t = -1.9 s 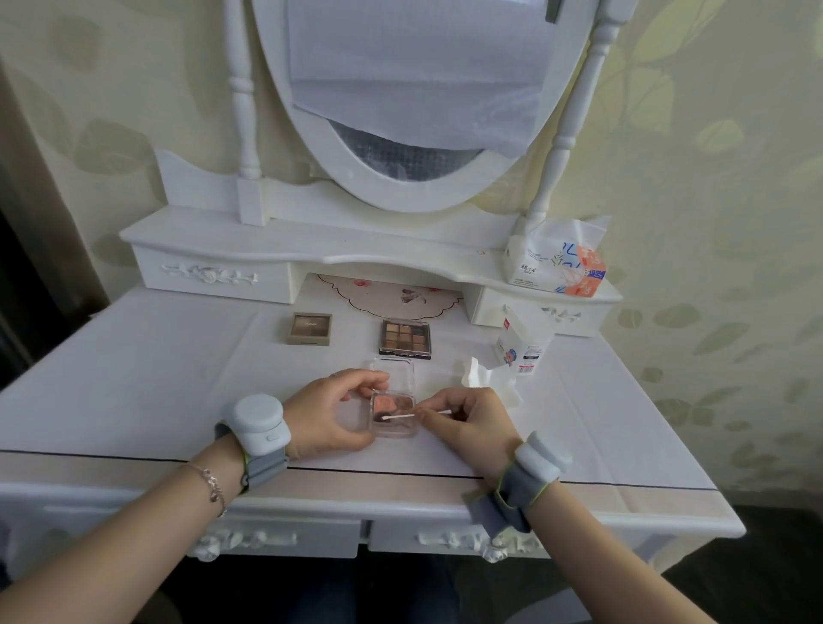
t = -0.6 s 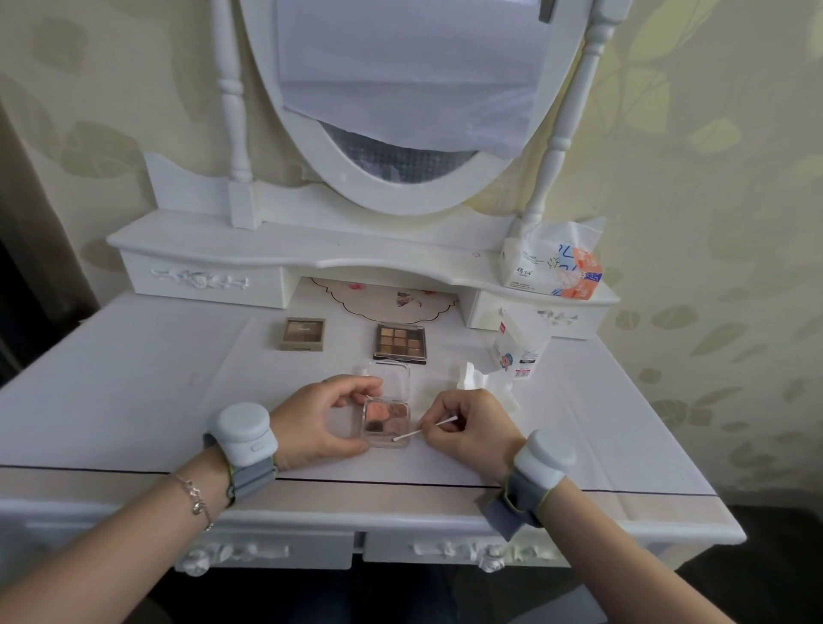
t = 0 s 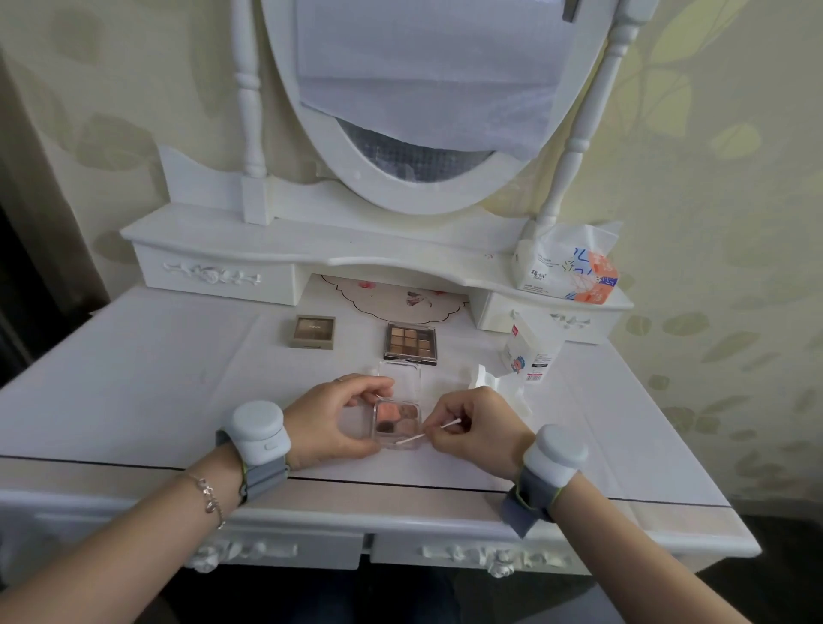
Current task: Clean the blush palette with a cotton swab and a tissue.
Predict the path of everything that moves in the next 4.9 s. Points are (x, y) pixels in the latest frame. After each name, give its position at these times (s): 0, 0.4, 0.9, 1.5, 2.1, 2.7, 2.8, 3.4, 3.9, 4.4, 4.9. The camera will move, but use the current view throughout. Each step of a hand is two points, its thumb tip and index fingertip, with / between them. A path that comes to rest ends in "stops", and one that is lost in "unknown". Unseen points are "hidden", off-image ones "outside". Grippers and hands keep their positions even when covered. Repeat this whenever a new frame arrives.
cotton swab: (427, 432) (439, 430) (409, 433) (414, 425) (434, 398) (535, 390) (530, 400) (526, 406) (531, 364) (468, 399) (468, 409)
left hand: (383, 446)/(398, 381) (383, 447)/(398, 381) (385, 446)/(398, 382) (383, 446)/(398, 382) (388, 447)/(402, 378) (472, 402)/(471, 353) (478, 405)/(483, 364) (458, 398)/(473, 379) (413, 388)/(428, 344) (389, 464)/(392, 374) (398, 458)/(399, 381)
right hand: (429, 429)/(425, 435) (443, 426)/(434, 433) (414, 427)/(408, 432) (416, 418)/(412, 426) (447, 392)/(441, 407) (512, 391)/(516, 407) (508, 399)/(512, 415) (510, 400)/(500, 408) (503, 365)/(499, 369) (436, 395)/(441, 402) (448, 407)/(451, 419)

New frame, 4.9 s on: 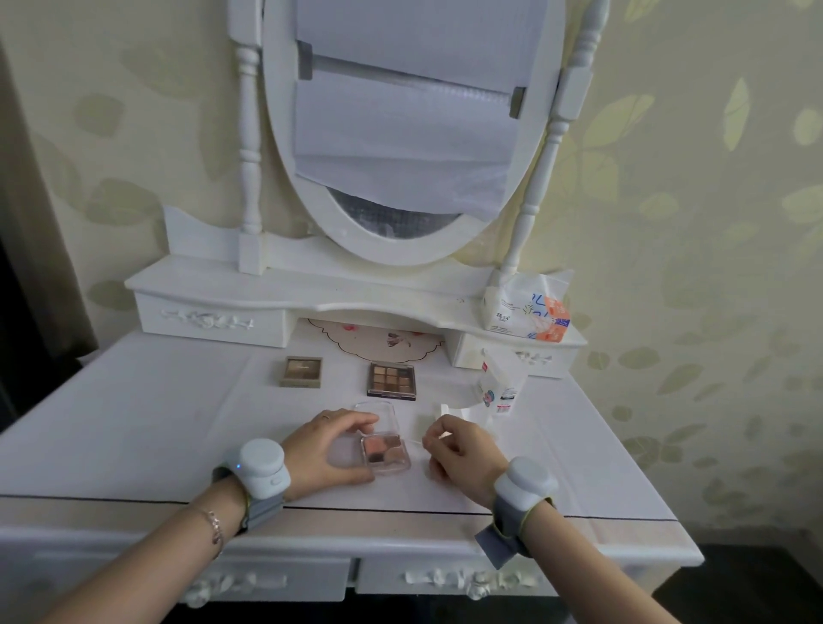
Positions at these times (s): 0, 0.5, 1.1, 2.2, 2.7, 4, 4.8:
cotton swab: (444, 436) (439, 409) hidden (524, 465) stops
white tissue: (463, 413) (463, 413) (463, 413) (482, 424) (466, 363) (424, 381) (418, 376)
left hand: (383, 483)/(383, 415) (370, 469)/(378, 419) (350, 441)/(382, 423) (452, 425)/(450, 398) (428, 368)/(433, 356) (391, 363)/(412, 355) (413, 365)/(404, 355)
right hand: (427, 437)/(429, 448) (456, 415)/(453, 424) (515, 432)/(528, 444) (486, 424)/(489, 423) (464, 375)/(470, 359) (437, 338)/(434, 379) (425, 345)/(428, 378)

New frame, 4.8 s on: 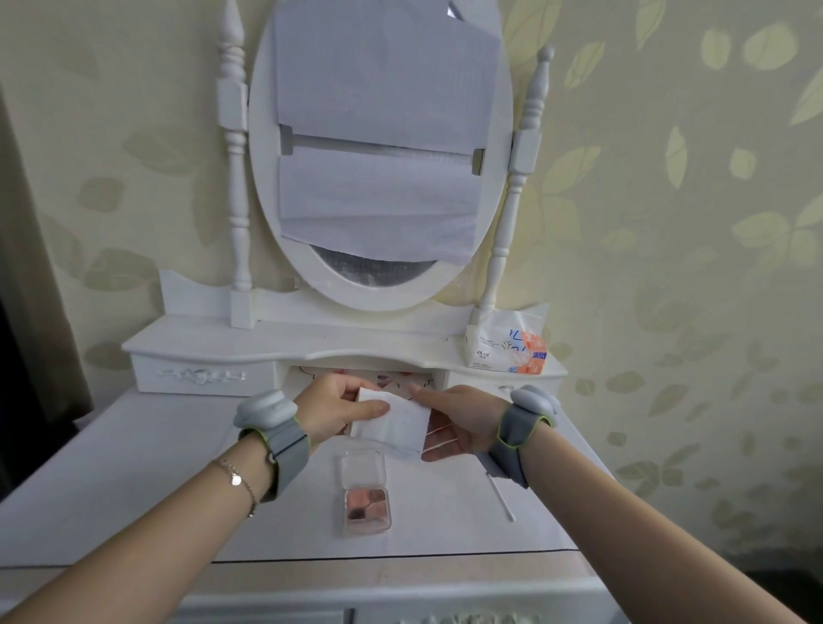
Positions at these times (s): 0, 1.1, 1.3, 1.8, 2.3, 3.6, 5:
white tissue: (392, 422) (386, 422) (388, 415) (380, 417) (387, 426) (361, 463) (383, 476)
left hand: (394, 409)/(386, 400) (383, 399)/(387, 399) (385, 400)/(387, 389) (375, 387)/(387, 409) (380, 424)/(395, 427) (353, 477)/(353, 450) (351, 473)/(353, 447)
right hand: (405, 389)/(409, 420) (398, 420)/(407, 423) (392, 403)/(386, 397) (393, 399)/(386, 393) (389, 413)/(382, 412) (370, 457)/(366, 460) (389, 465)/(378, 468)

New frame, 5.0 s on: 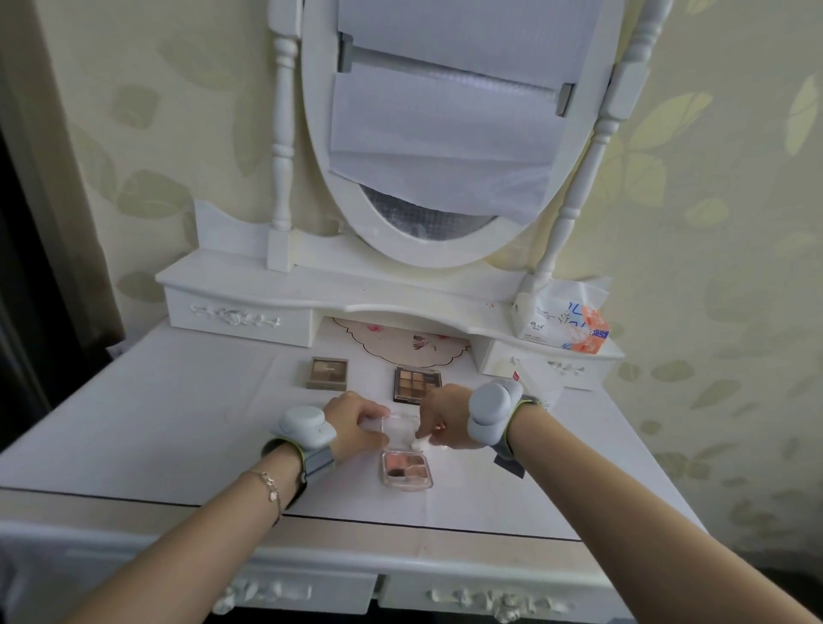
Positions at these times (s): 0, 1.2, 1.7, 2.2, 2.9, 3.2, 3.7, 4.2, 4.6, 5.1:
white tissue: (419, 441) (395, 427) (396, 422) (394, 430) (402, 442) (419, 448) (436, 461) (439, 484) (432, 478) (389, 432)
left hand: (387, 434)/(389, 408) (389, 438)/(394, 412) (400, 515)/(384, 425) (400, 501)/(388, 440) (401, 506)/(388, 445) (400, 509)/(388, 447) (401, 511)/(390, 449) (401, 512)/(389, 451) (403, 507)/(389, 448) (402, 499)/(382, 439)
right hand: (428, 431)/(414, 432) (409, 425)/(395, 422) (409, 418)/(395, 419) (411, 435)/(399, 436) (416, 441)/(399, 438) (432, 445)/(413, 441) (449, 454)/(429, 451) (450, 480)/(431, 474) (445, 482)/(430, 472) (406, 439)/(379, 436)

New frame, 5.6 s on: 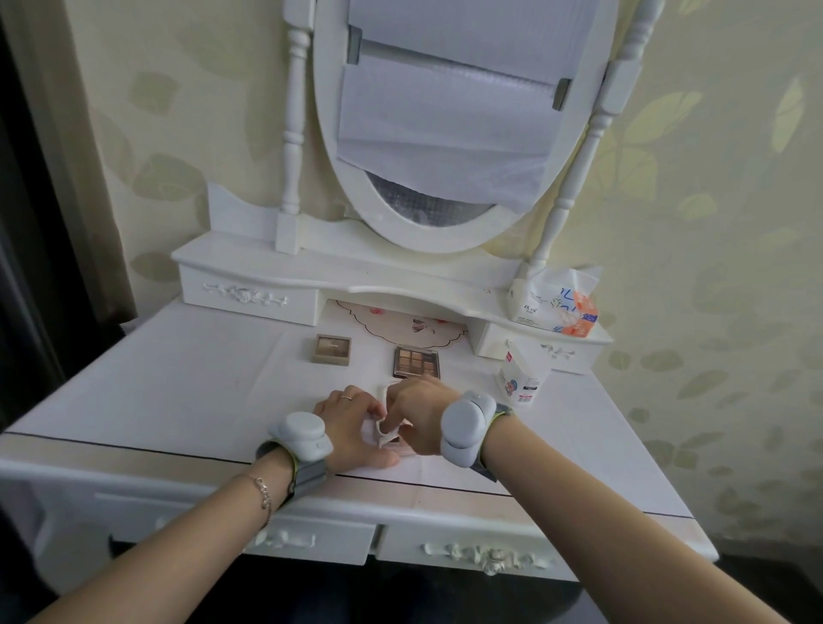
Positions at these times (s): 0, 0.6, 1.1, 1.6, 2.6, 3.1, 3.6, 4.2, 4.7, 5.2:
white tissue: (383, 426) (399, 441) (395, 439) (415, 443) (394, 439) (403, 442) (412, 445) (417, 431) (410, 445) (398, 438)
right hand: (398, 425)/(375, 424) (411, 430)/(389, 432) (383, 434)/(418, 446) (414, 439)/(434, 447) (383, 436)/(398, 445) unknown

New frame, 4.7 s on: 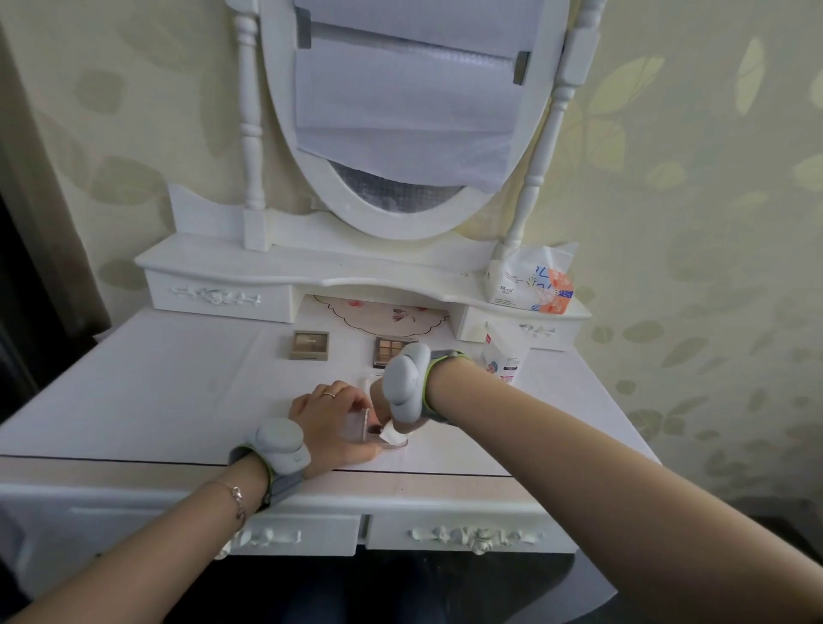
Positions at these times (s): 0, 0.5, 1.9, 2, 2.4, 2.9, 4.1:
white tissue: (392, 435) (378, 429) (407, 357) (411, 354) (428, 343) (413, 372) (408, 395)
left hand: (386, 446)/(370, 414) (382, 445)/(374, 401) (380, 446)/(376, 401) (380, 446)/(376, 401) (383, 445)/(373, 402) (384, 445)/(378, 387) (391, 448)/(385, 396)
right hand: (396, 404)/(401, 403) (373, 425)/(394, 435) (409, 367)/(399, 362) (416, 364)/(400, 356) (431, 355)/(421, 342) (417, 385)/(403, 371) (414, 399)/(399, 392)

